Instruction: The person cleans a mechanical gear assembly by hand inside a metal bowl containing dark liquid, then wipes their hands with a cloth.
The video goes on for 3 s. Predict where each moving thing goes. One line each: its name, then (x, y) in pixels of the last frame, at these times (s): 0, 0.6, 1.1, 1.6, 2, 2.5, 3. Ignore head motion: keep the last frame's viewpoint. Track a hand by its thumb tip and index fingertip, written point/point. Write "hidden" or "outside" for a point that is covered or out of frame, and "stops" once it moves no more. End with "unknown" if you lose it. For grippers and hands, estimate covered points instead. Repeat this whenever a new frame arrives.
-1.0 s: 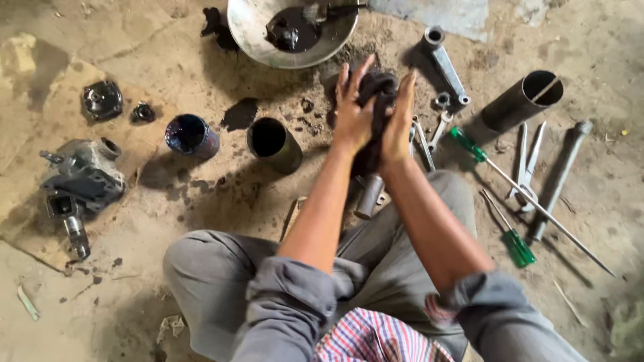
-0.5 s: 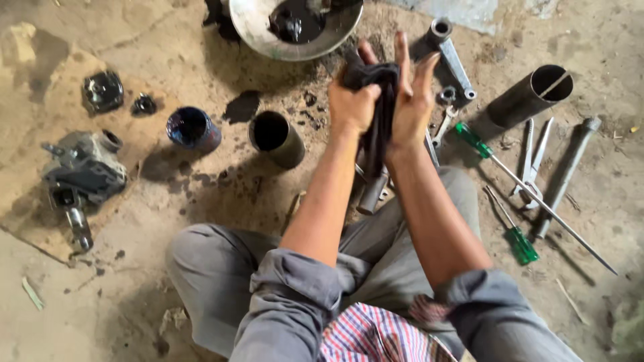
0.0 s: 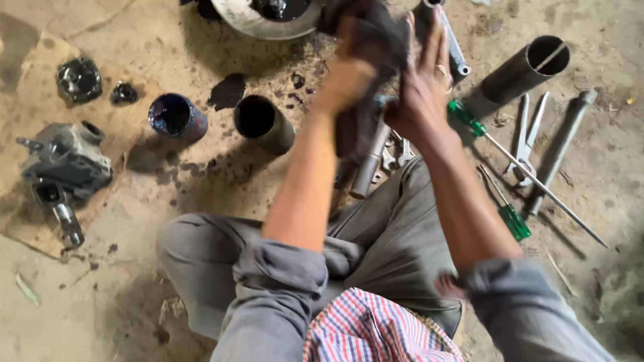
dark cloth rag: (368, 65) (381, 67) (340, 94) (407, 86) (391, 94) (342, 101) (361, 111)
left hand: (366, 58)/(367, 34) (360, 56)/(396, 51) (268, 61)/(322, 8) (393, 145)/(379, 53) (391, 119)/(400, 87) unknown
right hand: (380, 116)/(388, 68) (390, 50)/(398, 29) (328, 88)/(341, 46) (397, 68)/(394, 72) (390, 42)/(383, 50) (341, 134)/(334, 122) (447, 92)/(354, 88)

